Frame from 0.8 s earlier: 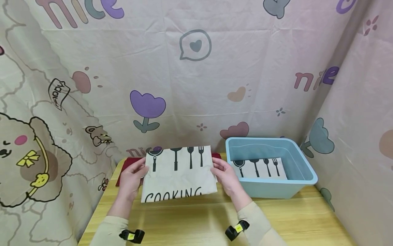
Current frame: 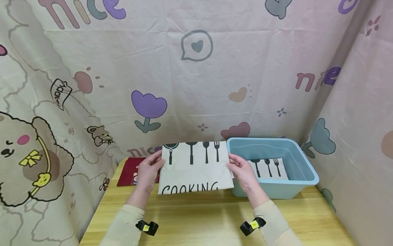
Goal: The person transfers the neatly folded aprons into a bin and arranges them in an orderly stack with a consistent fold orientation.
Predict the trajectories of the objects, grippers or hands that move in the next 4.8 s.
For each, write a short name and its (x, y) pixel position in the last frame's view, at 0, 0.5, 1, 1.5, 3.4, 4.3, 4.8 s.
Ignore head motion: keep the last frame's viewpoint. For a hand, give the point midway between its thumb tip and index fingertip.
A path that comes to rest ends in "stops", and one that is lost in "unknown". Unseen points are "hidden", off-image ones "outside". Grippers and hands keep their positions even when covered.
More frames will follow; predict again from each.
white folded apron with utensil print: (196, 166) (204, 166) (217, 166) (230, 167) (265, 159) (267, 155) (269, 155)
left hand: (158, 155) (168, 155) (181, 155) (194, 156) (228, 148) (233, 147) (234, 147)
right hand: (224, 161) (234, 160) (246, 160) (257, 161) unknown

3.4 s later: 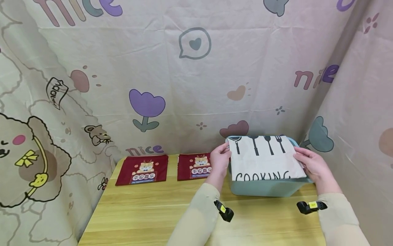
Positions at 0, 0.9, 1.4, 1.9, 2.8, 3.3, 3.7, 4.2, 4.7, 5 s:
white folded apron with utensil print: (264, 158) (267, 154) (268, 154) (268, 154) (259, 167) stops
left hand: (227, 147) (232, 145) (233, 145) (233, 146) (238, 145) (235, 147) (229, 153) (219, 158) (209, 163) (204, 165)

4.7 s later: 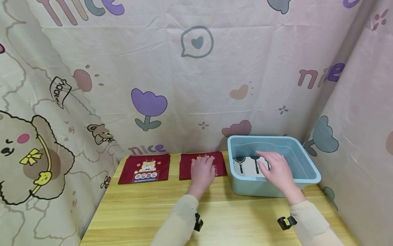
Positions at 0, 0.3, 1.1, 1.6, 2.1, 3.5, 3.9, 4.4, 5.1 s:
red folded apron with cartoon print: (190, 166) (190, 166) (190, 166) (190, 166) (202, 163) (198, 171) (196, 176) (195, 182) (195, 189)
left hand: (210, 162) (205, 165) (193, 174) (190, 176) (189, 179) (186, 189) (183, 195) (180, 203) (176, 210)
right hand: (255, 159) (246, 159) (224, 167) (216, 178) (212, 187) (214, 190) (213, 188) (213, 185) (215, 189)

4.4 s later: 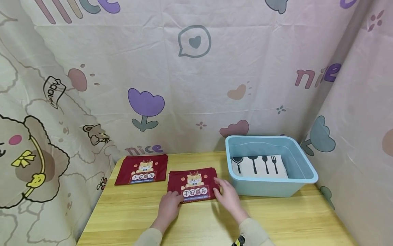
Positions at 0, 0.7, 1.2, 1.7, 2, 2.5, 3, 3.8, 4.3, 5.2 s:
left hand: (177, 204) (174, 211) (174, 204) (171, 196) (167, 191) (159, 190) (160, 191) stops

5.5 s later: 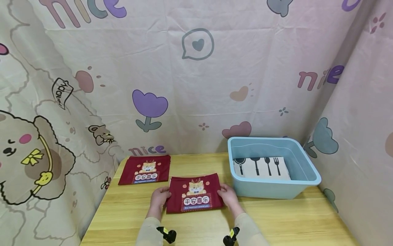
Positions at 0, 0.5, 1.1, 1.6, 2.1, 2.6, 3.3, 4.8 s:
red folded apron with cartoon print: (195, 193) (194, 193) (191, 189) (188, 185) (184, 180) (183, 174) (187, 168) (213, 162)
left hand: (165, 193) (163, 192) (159, 187) (155, 184) (149, 179) (147, 172) (151, 168) (176, 160)
right hand: (215, 190) (214, 189) (213, 185) (211, 182) (209, 176) (209, 170) (213, 163) (241, 158)

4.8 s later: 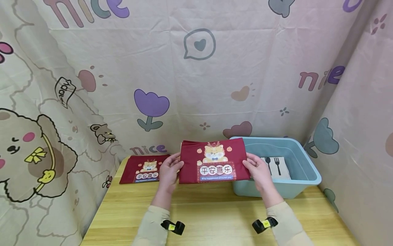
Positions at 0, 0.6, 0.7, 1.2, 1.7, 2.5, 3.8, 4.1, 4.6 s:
red folded apron with cartoon print: (214, 161) (228, 160) (230, 160) (240, 161) (249, 162) (262, 160) (270, 157) (270, 157) (264, 170)
left hand: (178, 159) (192, 157) (194, 157) (204, 157) (213, 158) (227, 156) (237, 151) stops
right hand: (242, 158) (257, 156) (259, 157) (270, 158) (278, 159) (290, 158) (299, 154) stops

